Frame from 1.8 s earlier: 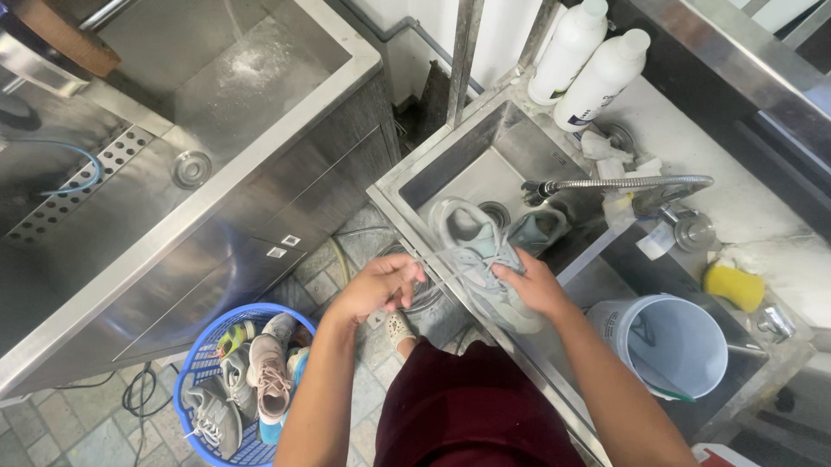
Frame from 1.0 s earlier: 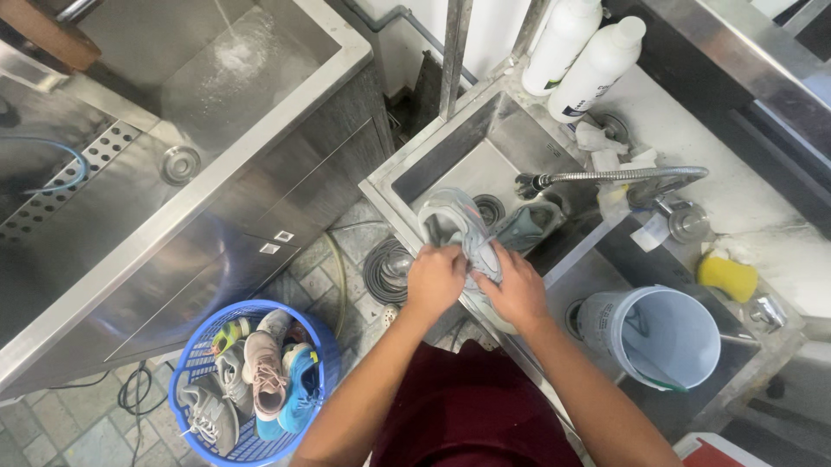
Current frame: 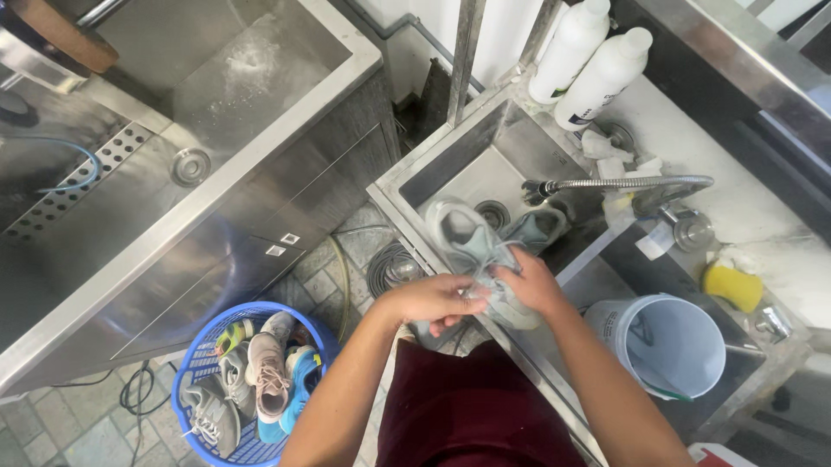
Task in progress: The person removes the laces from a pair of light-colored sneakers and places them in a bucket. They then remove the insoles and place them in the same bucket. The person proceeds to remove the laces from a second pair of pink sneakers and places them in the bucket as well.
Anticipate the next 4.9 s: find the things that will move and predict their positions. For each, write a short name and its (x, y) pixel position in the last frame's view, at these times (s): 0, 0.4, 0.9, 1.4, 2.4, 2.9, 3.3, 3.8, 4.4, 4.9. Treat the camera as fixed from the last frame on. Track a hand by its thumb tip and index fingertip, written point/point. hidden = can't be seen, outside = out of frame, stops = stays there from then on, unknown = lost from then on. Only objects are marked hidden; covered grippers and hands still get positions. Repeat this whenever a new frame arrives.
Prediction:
light grey sneaker: (482, 261) (484, 267) (482, 271) (471, 269) (480, 286) (460, 280) stops
grey shoelace: (486, 282) (479, 275) (449, 252) (471, 268) (489, 266) (473, 262) (485, 272) (461, 269) (480, 271) (459, 277)
left hand: (476, 304)/(483, 301) (451, 276)/(466, 281) (369, 219)/(360, 200) (468, 278)/(466, 256) (486, 267)/(473, 253) (478, 265)/(478, 265) (471, 282)/(468, 272) (460, 266)/(460, 260) (454, 291)/(452, 270) (453, 290)/(451, 268)
right hand: (497, 271)/(500, 253) (499, 275)/(506, 255) (496, 276)/(497, 256) (481, 274)/(478, 262) (504, 246)/(507, 247) (472, 283)/(477, 271) (549, 264)/(539, 264) (457, 285)/(465, 274) (520, 258)/(515, 252) (461, 288)/(466, 280)

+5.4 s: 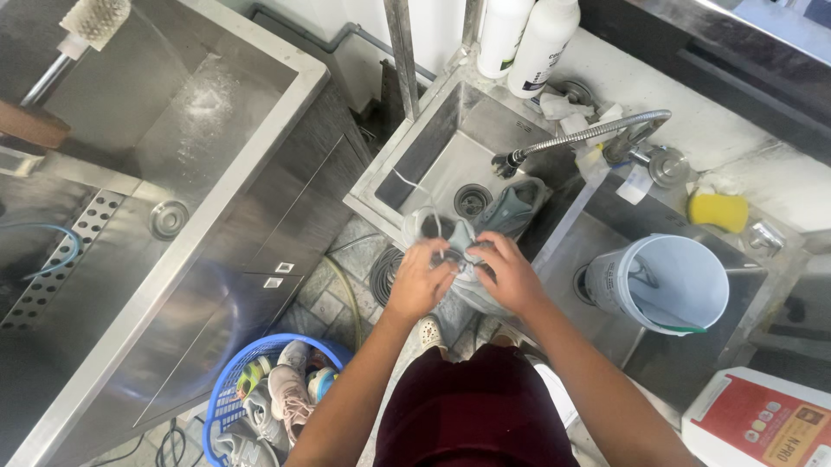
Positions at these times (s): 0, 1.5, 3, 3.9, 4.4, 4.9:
grey shoelace: (461, 259) (469, 248) (491, 219) (466, 248) (481, 249) (465, 263)
left hand: (453, 277)/(451, 269) (467, 253)/(465, 238) (453, 250)/(449, 233) (447, 268)/(438, 254) (442, 276)/(439, 260) (466, 271)/(455, 244)
right hand: (477, 273)/(471, 254) (480, 235)/(482, 240) (578, 171)/(560, 176) (477, 245)/(479, 228) (516, 203)/(525, 179) (457, 245)/(456, 220)

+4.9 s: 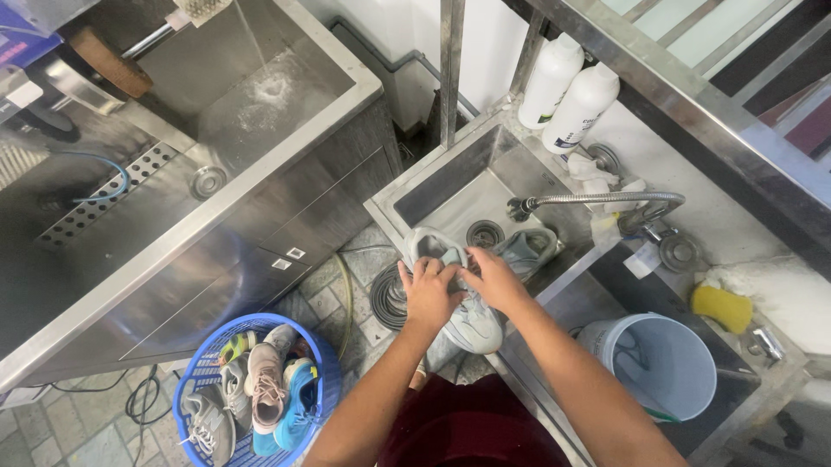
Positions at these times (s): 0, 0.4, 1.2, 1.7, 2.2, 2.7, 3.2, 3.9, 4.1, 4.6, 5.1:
light grey sneaker: (456, 291) (453, 294) (443, 297) (442, 296) (459, 283) (450, 284) (455, 288) (448, 284) (450, 284) (464, 286) (489, 261)
grey shoelace: (465, 292) (463, 289) (449, 278) (444, 290) (443, 291) (420, 285) (434, 267) (455, 279) (458, 281) (455, 275) (430, 244)
left hand: (464, 300)/(459, 271) (472, 299)/(465, 290) (443, 260)/(435, 250) (446, 277)/(452, 264) (422, 277)/(430, 286) (369, 264)/(366, 279) (418, 229)/(429, 217) (457, 294)/(443, 288) (458, 287)/(450, 286) (442, 266)/(443, 265) (351, 226)/(353, 225)
right hand: (461, 272)/(466, 249) (468, 270)/(466, 256) (459, 265)/(462, 251) (466, 271)/(472, 263) (469, 262)/(468, 252) (472, 259)/(474, 249) (464, 264)/(464, 251) (463, 291)/(464, 283) (468, 290)/(471, 281) (476, 276)/(469, 270) (491, 261)/(506, 226)

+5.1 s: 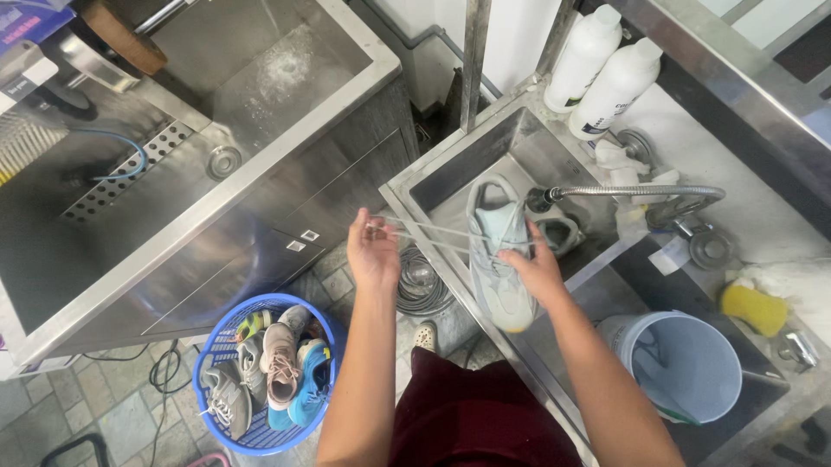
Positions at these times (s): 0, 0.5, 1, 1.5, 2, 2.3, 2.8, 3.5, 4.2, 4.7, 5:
light grey sneaker: (501, 254) (504, 264) (495, 258) (502, 262) (479, 273) (483, 275) (473, 271) (464, 272) (460, 274) stops
grey shoelace: (441, 235) (424, 237) (485, 264) (490, 273) (410, 272) (361, 261) (474, 281) (473, 280) (472, 279) (487, 274) (481, 267)
left hand: (360, 214)/(362, 212) (367, 236)/(338, 216) (486, 275)/(483, 268) (474, 297)/(475, 306) (327, 273)/(340, 279) (250, 238)/(251, 233) (459, 281)/(473, 266) (466, 285)/(461, 286) (483, 272)/(474, 273) (487, 283)/(481, 278) (485, 265)/(483, 265)
right hand: (503, 254)/(520, 219) (511, 263)/(527, 229) (495, 255)/(524, 223) (511, 247)/(514, 230) (487, 263)/(499, 238) (493, 273)/(495, 249) (478, 297)/(479, 284) (478, 285)/(479, 278) (463, 285)/(470, 278) (502, 274)/(495, 270) (467, 286)/(474, 279)

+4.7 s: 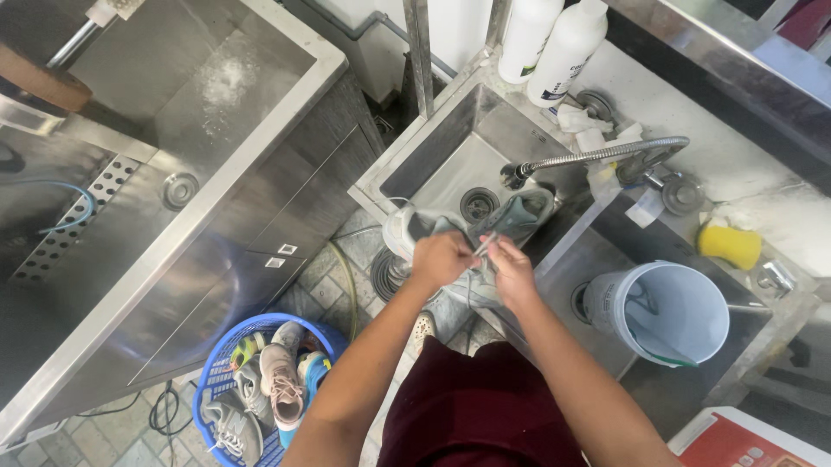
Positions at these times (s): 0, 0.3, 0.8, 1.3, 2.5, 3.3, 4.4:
grey shoelace: (478, 250) (470, 244) (482, 240) (485, 230) (464, 241) (460, 264) (409, 238)
left hand: (479, 259)/(472, 256) (473, 243)/(471, 243) (474, 242)/(475, 240) (478, 254)/(464, 239) (436, 243)/(426, 234) (452, 286)/(444, 282) (351, 201)/(346, 199)
right hand: (492, 247)/(485, 245) (460, 266)/(465, 257) (491, 251)/(488, 239) (490, 241)/(486, 239) (460, 248)/(453, 252) (455, 292)/(469, 257) (456, 275)/(466, 236)

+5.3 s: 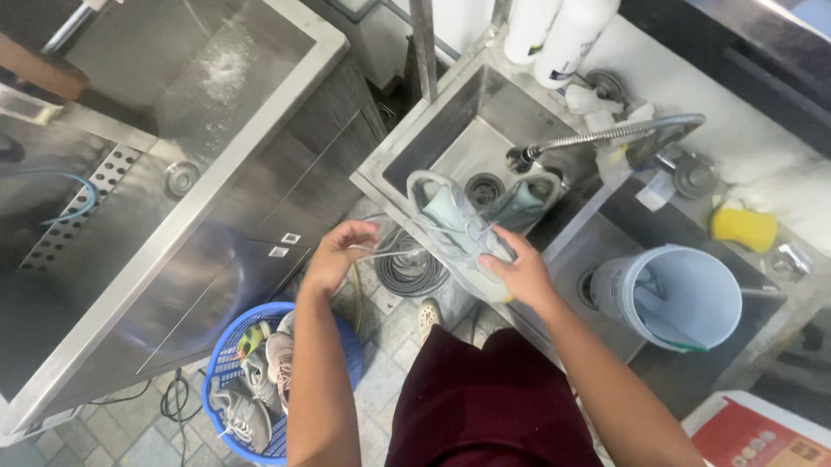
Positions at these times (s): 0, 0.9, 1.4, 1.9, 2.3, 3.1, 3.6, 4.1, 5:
light grey sneaker: (462, 236) (491, 237) (478, 238) (468, 236) (502, 220) (480, 226) (489, 225) (466, 220) (451, 223)
grey shoelace: (409, 246) (367, 214) (477, 247) (467, 245) (474, 291) (464, 230) (482, 284) (447, 236) (466, 235)
left hand: (370, 240)/(372, 228) (326, 212)/(325, 207) (479, 263)/(479, 247) (476, 268)/(476, 265) (424, 369)/(413, 370) (483, 256)/(477, 244) (472, 328)/(474, 318) (428, 237)/(438, 241) (472, 244)/(457, 248)
right hand: (482, 260)/(494, 226) (514, 258)/(519, 229) (502, 250)/(503, 231) (494, 244)/(498, 225) (527, 225)/(531, 212) (505, 234)/(507, 221) (515, 231)/(518, 218) (494, 227)/(492, 217) (476, 242)/(481, 226)

